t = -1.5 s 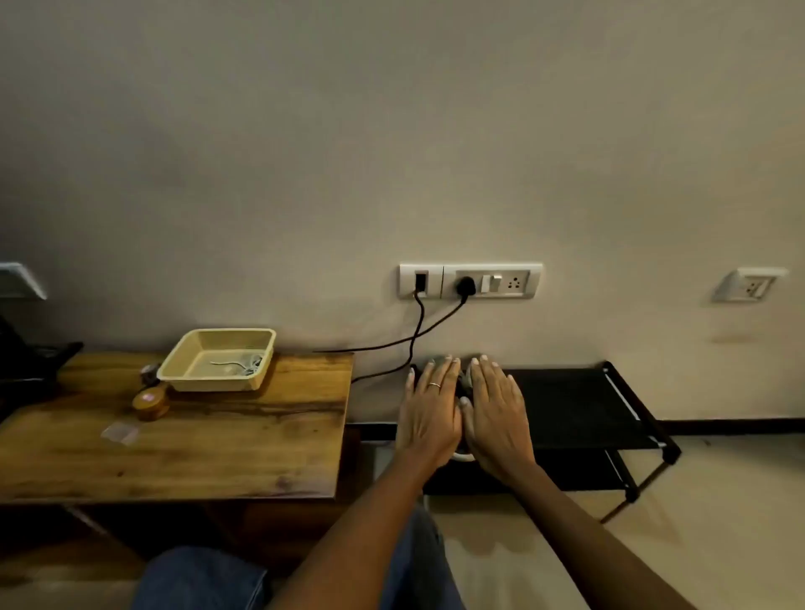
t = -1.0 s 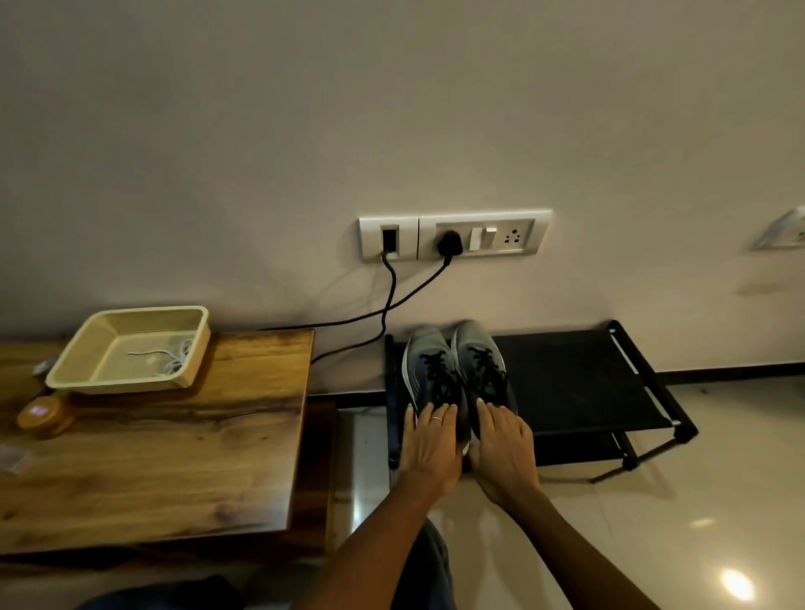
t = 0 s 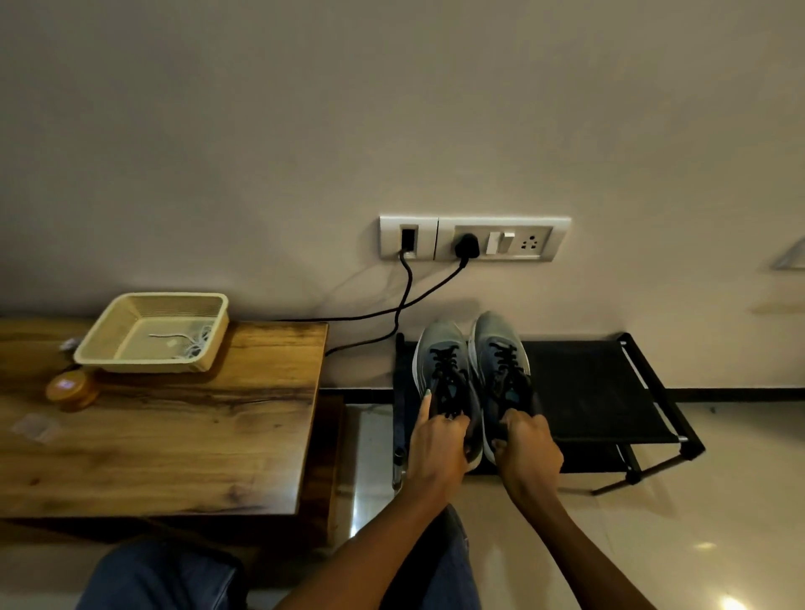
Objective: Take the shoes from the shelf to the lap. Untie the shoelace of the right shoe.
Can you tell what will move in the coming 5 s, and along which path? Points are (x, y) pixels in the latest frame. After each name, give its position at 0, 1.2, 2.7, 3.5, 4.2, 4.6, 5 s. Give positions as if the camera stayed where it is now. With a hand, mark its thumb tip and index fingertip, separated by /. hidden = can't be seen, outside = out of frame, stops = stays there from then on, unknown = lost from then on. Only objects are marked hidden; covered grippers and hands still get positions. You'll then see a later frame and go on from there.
grey sneaker with black laces: (447, 387) (136, 500) (112, 461) stops
grey sneaker with black laces: (503, 380) (212, 472) (214, 440) (222, 434) stops
black shoelace: (507, 371) (202, 462) (206, 422) (216, 416) (253, 393) (211, 417) (173, 425)
left hand: (459, 446)/(460, 436) (154, 557)/(176, 528) (209, 417)/(199, 399) (224, 417)/(226, 395) (201, 415)/(197, 428) (188, 403)/(199, 430) (34, 383)/(40, 396)
right hand: (502, 436)/(504, 425) (212, 512)/(220, 507) (221, 415)/(246, 416) (229, 394)/(227, 394) (290, 326)/(290, 303) (248, 391)/(245, 385) (241, 399)/(242, 394)

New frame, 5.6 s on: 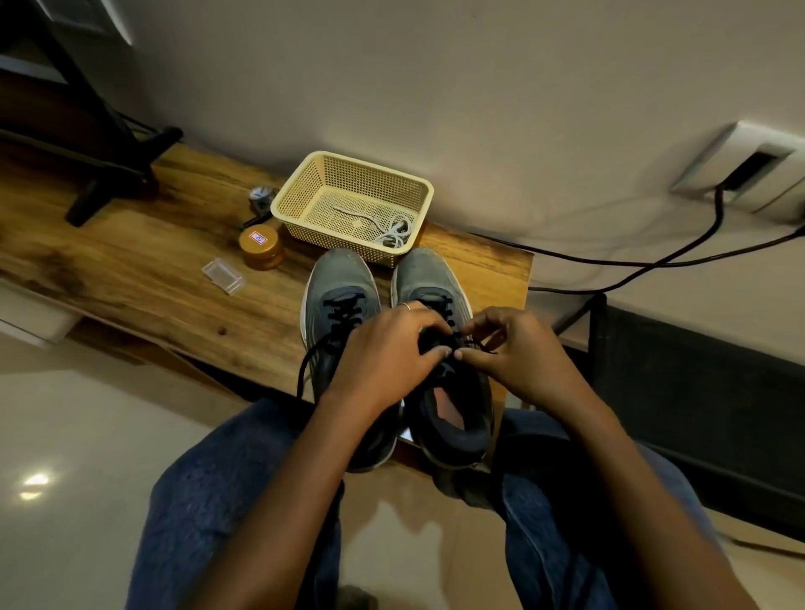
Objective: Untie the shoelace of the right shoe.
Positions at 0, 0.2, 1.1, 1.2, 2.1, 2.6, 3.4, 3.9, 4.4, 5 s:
black shoelace: (453, 340) (456, 342) (458, 339) (459, 338) (454, 327) (455, 332) (457, 332) (458, 332) (451, 323) (451, 324)
left hand: (453, 343)/(455, 324) (452, 334)/(450, 322) (461, 343)/(456, 322) (459, 328)/(453, 321) (436, 309)/(432, 313) (457, 325)/(446, 314) (450, 317)/(446, 316) (463, 327)/(450, 312) (426, 310)/(419, 312) (437, 317)/(434, 322)
right hand: (453, 352)/(459, 334) (456, 351)/(471, 338) (463, 341)/(482, 354) (461, 342)/(482, 354) (470, 339)/(490, 356) (466, 340)/(486, 358) (466, 336)/(486, 353) stops

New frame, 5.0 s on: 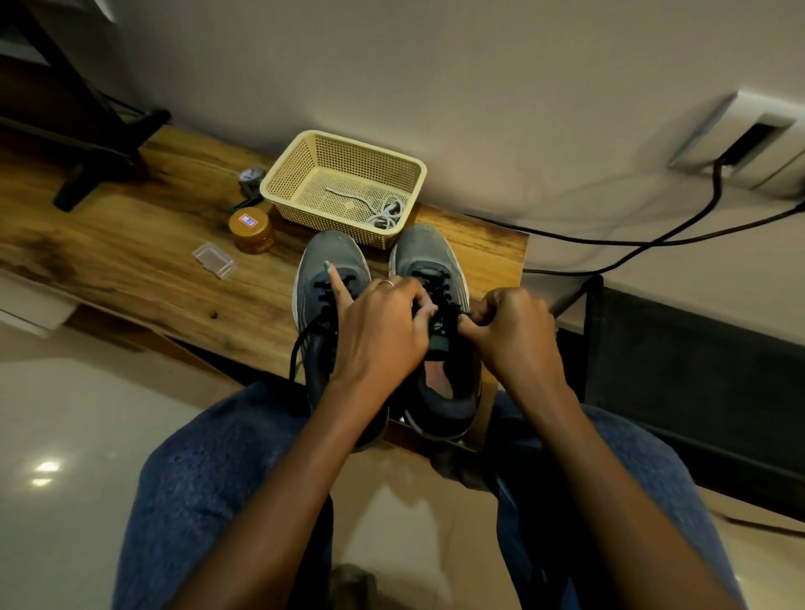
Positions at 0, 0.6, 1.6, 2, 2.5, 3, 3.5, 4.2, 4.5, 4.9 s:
left hand: (426, 297)/(424, 303) (442, 304)/(434, 304) (452, 310)/(439, 297) (412, 286)/(411, 295) (439, 299)/(430, 301) (402, 273)/(397, 269) (446, 317)/(424, 296) (431, 304)/(418, 293) stops
right hand: (460, 315)/(482, 333) (457, 313)/(484, 331) (457, 311)/(477, 329) (460, 314)/(483, 331) (454, 314)/(475, 330) (459, 312)/(476, 321) (439, 321)/(448, 297) (462, 289)/(472, 295) (431, 316)/(438, 294) (457, 288)/(466, 291)

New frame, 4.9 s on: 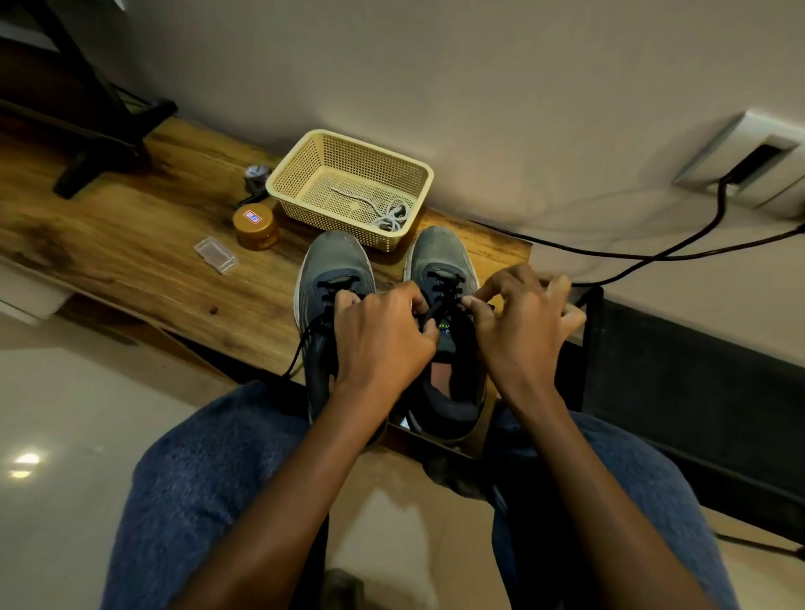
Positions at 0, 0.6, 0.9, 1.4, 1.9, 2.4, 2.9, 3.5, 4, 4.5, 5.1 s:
right hand: (463, 294)/(472, 296) (466, 298)/(472, 292) (436, 315)/(447, 298) (463, 298)/(472, 288) (474, 295)/(481, 289) (468, 294)/(472, 290) (448, 307)/(454, 301) (454, 304)/(459, 300) (444, 307)/(450, 301) (437, 311)/(444, 302) (442, 302)/(448, 298)

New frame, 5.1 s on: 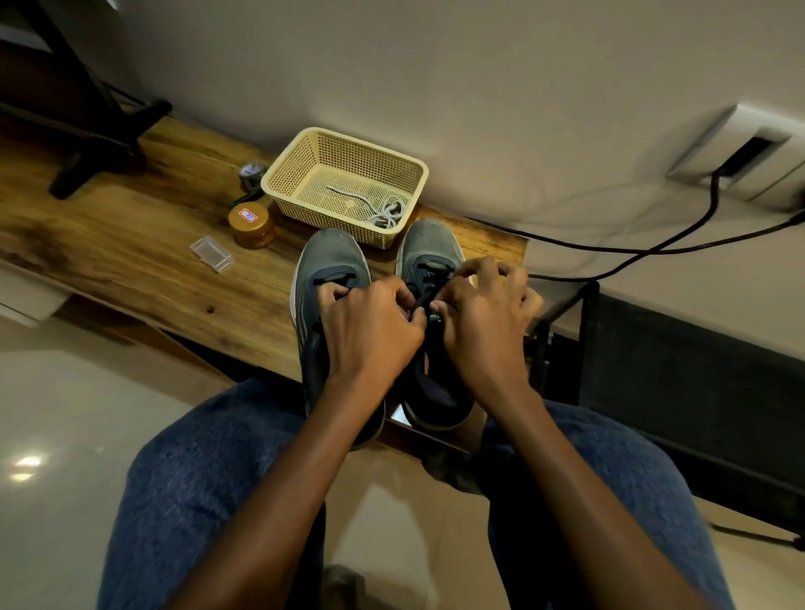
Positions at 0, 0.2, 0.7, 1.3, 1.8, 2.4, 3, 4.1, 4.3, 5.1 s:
grey sneaker with black laces: (434, 325) (433, 323) (432, 323) (441, 326) (439, 331) (440, 329) (444, 330) (446, 334) stops
black shoelace: (428, 296) (432, 289) (428, 294) (471, 304) (454, 312) (456, 310) (462, 311) (452, 298) (461, 310) (467, 308)
left hand: (426, 294)/(412, 293) (423, 290)/(409, 291) (422, 293)/(408, 293) (441, 304)/(447, 274) (437, 301)/(438, 289) (447, 309)/(443, 283) (458, 300)/(451, 285) (434, 269)/(435, 266) (463, 312)/(459, 294) (465, 303)/(456, 299)
right hand: (437, 298)/(444, 294) (456, 285)/(464, 280) (439, 300)/(443, 293) (488, 284)/(480, 283) (453, 331)/(461, 313) (460, 323)/(467, 322) (466, 320)/(480, 325) (469, 314)/(480, 319) stops

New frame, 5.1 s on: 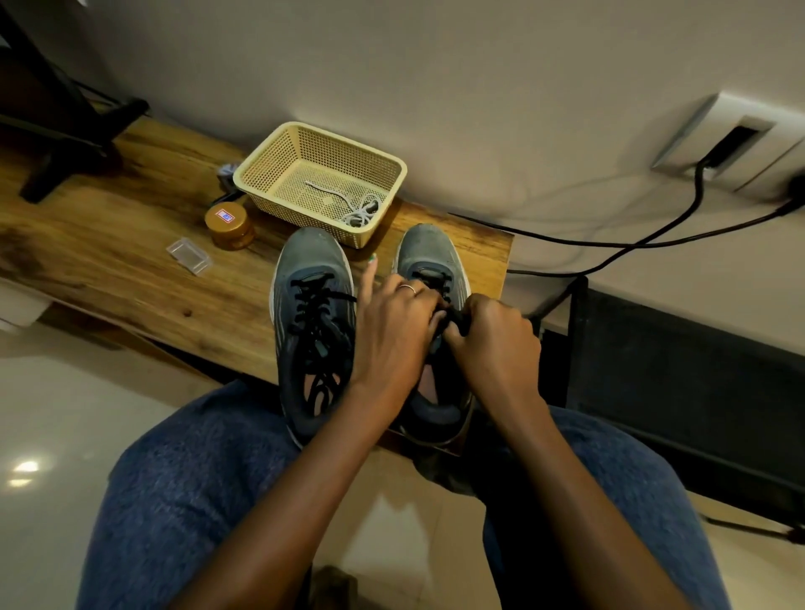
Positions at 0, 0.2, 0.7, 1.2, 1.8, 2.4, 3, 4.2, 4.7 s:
black shoelace: (447, 307) (446, 303) (448, 307) (450, 305) (448, 305) (446, 304) (449, 307) (449, 307) (434, 293)
left hand: (444, 302)/(435, 297) (430, 288)/(421, 285) (448, 310)/(436, 302) (453, 308)/(445, 278) (434, 290)/(429, 278) (432, 292)/(422, 287) (435, 295)/(427, 290) (443, 298)/(432, 298) (402, 272)/(395, 263)
right hand: (450, 312)/(463, 319) (452, 312)/(466, 317) (450, 314)/(466, 320) (456, 309)/(470, 315) (454, 311)/(467, 315) (452, 314)/(467, 320) (456, 313)/(469, 316) (454, 315)/(469, 320) (451, 313)/(464, 289)

